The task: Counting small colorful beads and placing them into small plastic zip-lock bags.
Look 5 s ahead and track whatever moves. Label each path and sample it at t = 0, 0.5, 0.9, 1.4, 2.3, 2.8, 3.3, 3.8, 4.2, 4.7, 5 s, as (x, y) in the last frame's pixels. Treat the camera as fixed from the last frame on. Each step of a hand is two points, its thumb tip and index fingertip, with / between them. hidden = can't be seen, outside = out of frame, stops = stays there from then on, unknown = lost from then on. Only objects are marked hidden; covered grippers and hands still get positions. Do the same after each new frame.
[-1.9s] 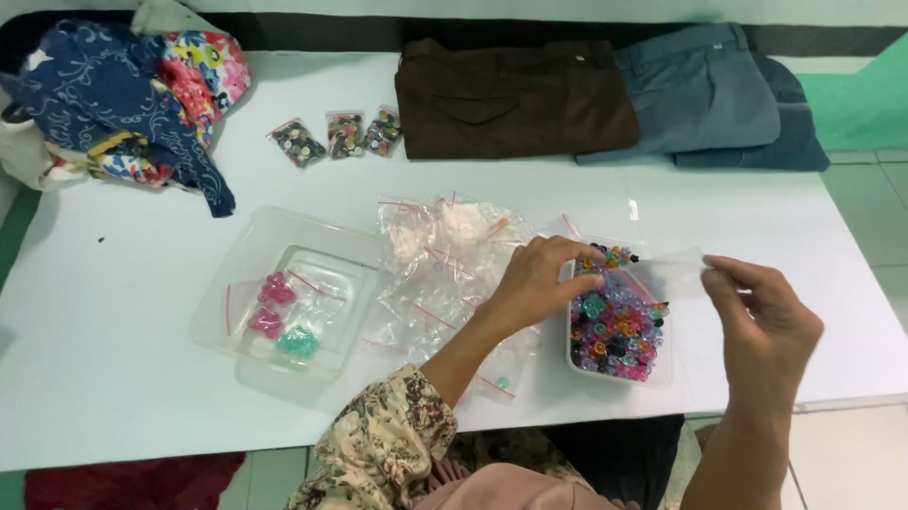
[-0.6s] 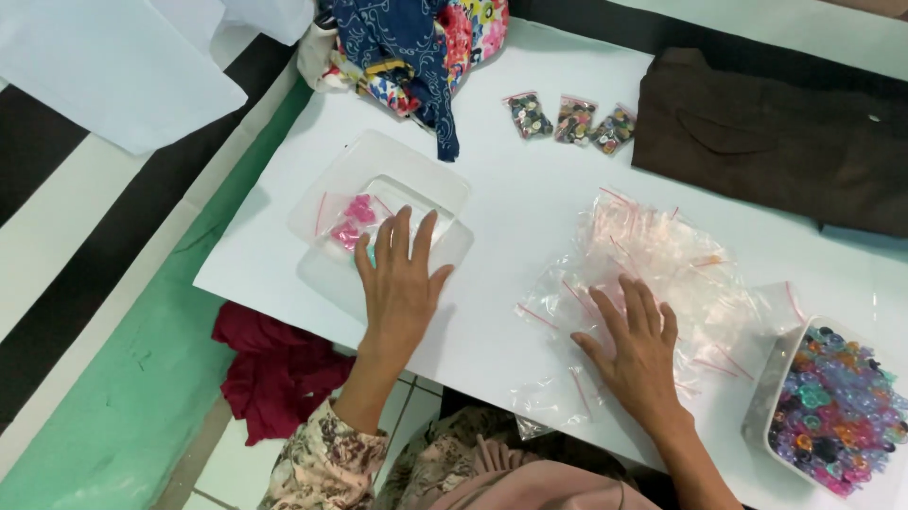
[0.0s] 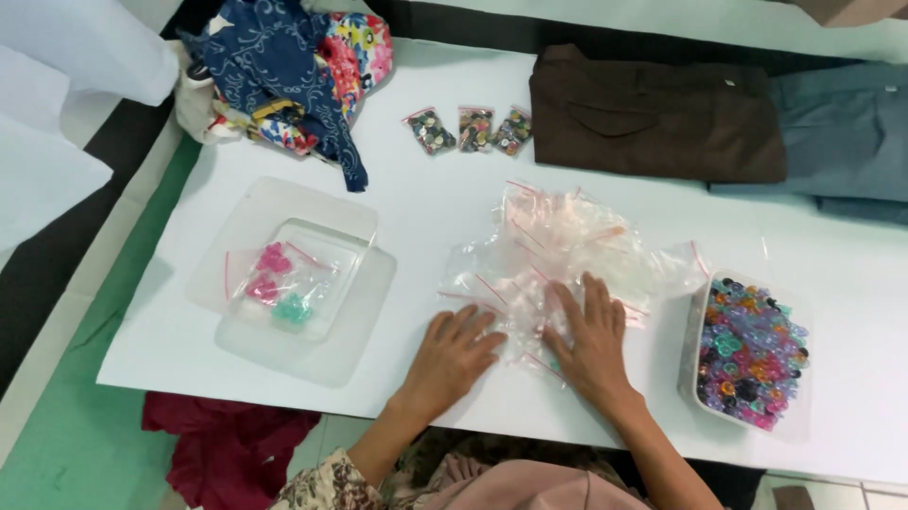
pile of empty zip-lock bags: (556, 276) (535, 265) (542, 266) (545, 269) (488, 270) (480, 263) stops
plastic box of colorful beads: (749, 351) (749, 351) (749, 351) (749, 351) (752, 352) (759, 347) (795, 332) (804, 326) stops
left hand: (497, 357)/(503, 338) (565, 376)/(557, 355) (526, 340)/(540, 328) (646, 363)/(657, 339) (595, 304)/(600, 274) (734, 363)/(710, 313) (789, 356)/(749, 301) (793, 309)/(790, 274) (819, 314)/(816, 306) (825, 325)/(836, 313) (830, 328)/(845, 327)
right hand: (539, 330)/(554, 286) (612, 266)/(630, 241) (585, 325)/(597, 278) (798, 368)/(815, 346) (820, 385)/(821, 365) (824, 373)/(820, 356) (865, 348)/(861, 334) (899, 332)/(901, 320) (837, 323)/(843, 311) (858, 334)/(867, 313) (859, 336)/(869, 318)

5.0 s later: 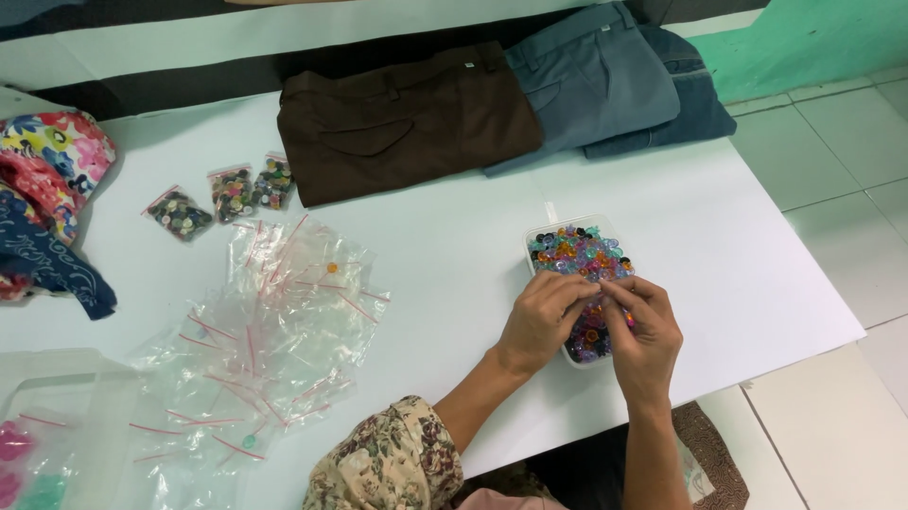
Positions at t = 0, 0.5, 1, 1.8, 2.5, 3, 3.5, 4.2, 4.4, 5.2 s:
pair of purple beads: (596, 282) (598, 295) (453, 292) (415, 286) (425, 286) stops
pair of purple beads: hidden hidden hidden hidden hidden hidden hidden (596, 282) (586, 284) (441, 299)
left hand: (590, 295)/(597, 291) (598, 305)/(598, 279) (457, 298)/(444, 265) (413, 295)/(412, 267) (418, 293)/(421, 279) (429, 300)/(443, 283) (577, 293)/(573, 282) (581, 291)/(593, 279) (571, 293)/(586, 276) (427, 303)/(434, 291)
right hand: (607, 297)/(606, 279) (603, 308)/(641, 266) (462, 300)/(457, 265) (429, 292)/(423, 251) (433, 293)/(428, 258) (453, 311)/(446, 286) (594, 302)/(595, 285) (607, 287)/(603, 275) (592, 291)/(594, 274) (453, 299)/(449, 289)

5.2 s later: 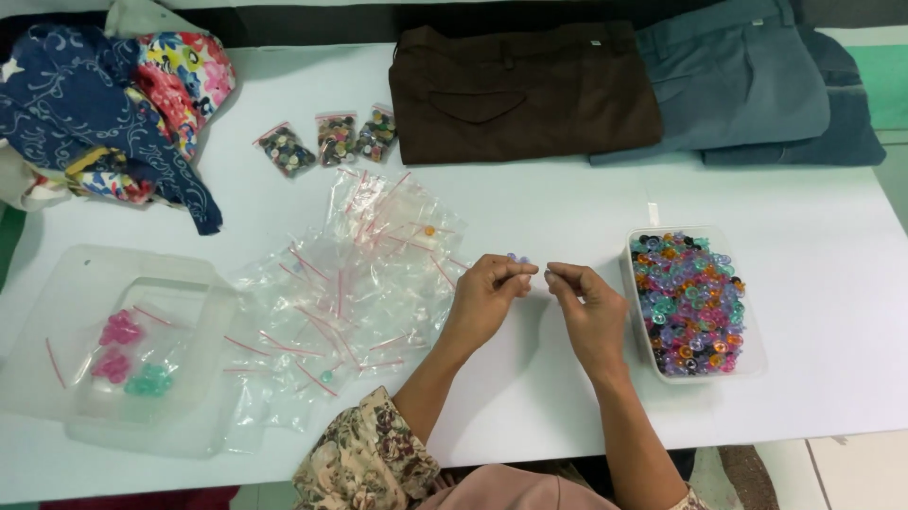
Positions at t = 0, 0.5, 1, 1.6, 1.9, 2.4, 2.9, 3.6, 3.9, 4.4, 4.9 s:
pair of purple beads: (541, 276) (523, 284) (523, 273) stops
pair of purple beads: hidden hidden hidden hidden hidden hidden (664, 305) (634, 317) (586, 308) (530, 304) (521, 298)
left hand: (523, 278)/(530, 267) (513, 291)/(518, 263) (510, 281)/(520, 256) (576, 294)/(591, 286) (639, 295)/(657, 289) (640, 290)/(646, 284) (656, 314)/(661, 308) (622, 315)/(638, 303) (576, 313)/(584, 296) (524, 307)/(523, 298) (515, 300)/(518, 285)
right hand: (550, 278)/(549, 267) (530, 287)/(529, 277) (530, 282)/(528, 265) (596, 361)/(595, 338) (685, 323)/(685, 308) (650, 308)/(658, 301) (672, 314)/(680, 304) (687, 316)/(690, 307) (603, 310)/(600, 298) (528, 312)/(537, 299) (531, 307)/(532, 296)

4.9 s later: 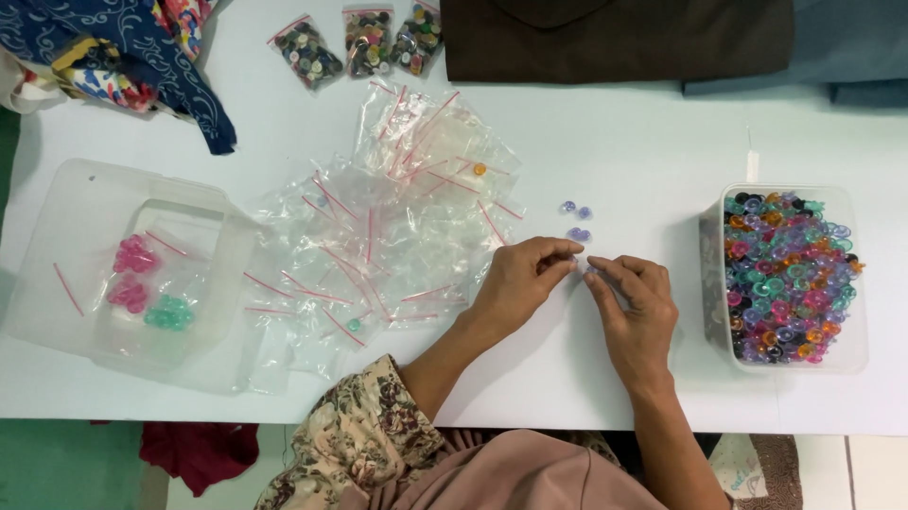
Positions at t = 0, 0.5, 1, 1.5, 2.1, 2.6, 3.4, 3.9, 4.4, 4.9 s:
pair of purple beads: hidden hidden hidden hidden hidden hidden (808, 325) (795, 327) (597, 289) (573, 279)
left hand: (574, 266)/(579, 247) (570, 262)/(574, 252) (576, 264)/(576, 252) (613, 283)/(618, 278) (766, 329)/(765, 311) (758, 319)/(754, 306) (801, 321)/(821, 318) (795, 331)/(804, 317) (584, 292)/(586, 284) (568, 277)/(569, 273)
right hand: (593, 274)/(595, 262) (588, 271)/(589, 252) (589, 272)/(592, 250) (632, 325)/(624, 310) (826, 355)/(839, 334) (805, 332)/(811, 324) (816, 339)/(837, 325) (807, 341)/(823, 321) (611, 296)/(617, 287) (580, 288)/(584, 276)

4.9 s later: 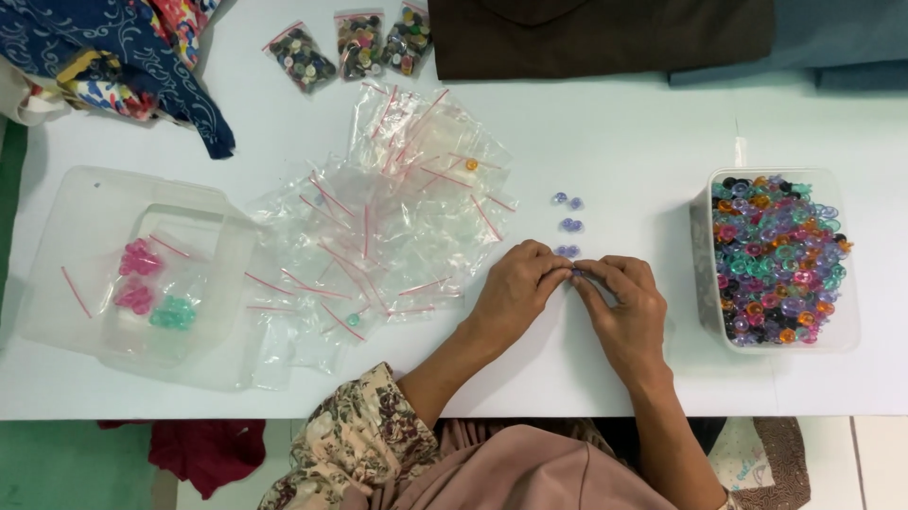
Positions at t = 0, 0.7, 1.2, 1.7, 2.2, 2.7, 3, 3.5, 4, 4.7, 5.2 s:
pair of purple beads: hidden hidden hidden hidden hidden hidden hidden (767, 281) (681, 286) (568, 305) (567, 303)
left hand: (567, 268)/(567, 265) (558, 267)/(558, 259) (611, 275)/(619, 268) (719, 260)/(715, 264) (703, 251)/(706, 257) (704, 258)/(712, 263) (723, 264)/(718, 262) (756, 275)/(753, 269) (685, 292)/(696, 282) (563, 302)/(566, 297) (557, 307)/(560, 295)
right hand: (579, 278)/(582, 266) (581, 281)/(584, 268) (626, 341)/(620, 319) (760, 312)/(771, 300) (751, 305)/(762, 295) (783, 308)/(791, 299) (785, 306)/(788, 293) (798, 310)/(804, 290) (699, 304)/(707, 291) (574, 317)/(574, 306) (571, 319)/(573, 300)

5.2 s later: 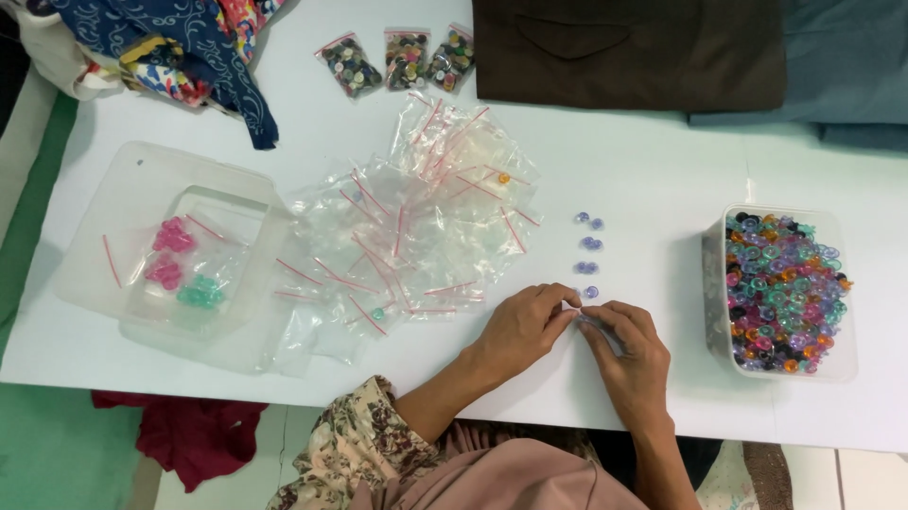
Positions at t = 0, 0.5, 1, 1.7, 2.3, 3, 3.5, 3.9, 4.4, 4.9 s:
small clear zip-lock bag: hidden hidden (429, 316) (442, 356) (524, 409) (532, 411) (537, 430) (550, 365) (531, 328) (533, 326)
left hand: (573, 314)/(576, 304) (542, 332)/(547, 320) (402, 360)/(403, 351) (433, 365)/(421, 333) (516, 410)/(507, 406) (543, 449)/(553, 386) (532, 462)/(576, 416) (539, 403)/(573, 355) (528, 369)/(550, 307) (535, 371)/(553, 307)
right hand: (585, 328)/(588, 310) (568, 317)/(564, 301) (440, 330)/(432, 314) (473, 355)/(466, 350) (538, 414)/(539, 406) (559, 433)/(564, 441) (550, 441)/(549, 448) (590, 396)/(586, 392) (567, 326)/(571, 309) (573, 324)/(575, 312)

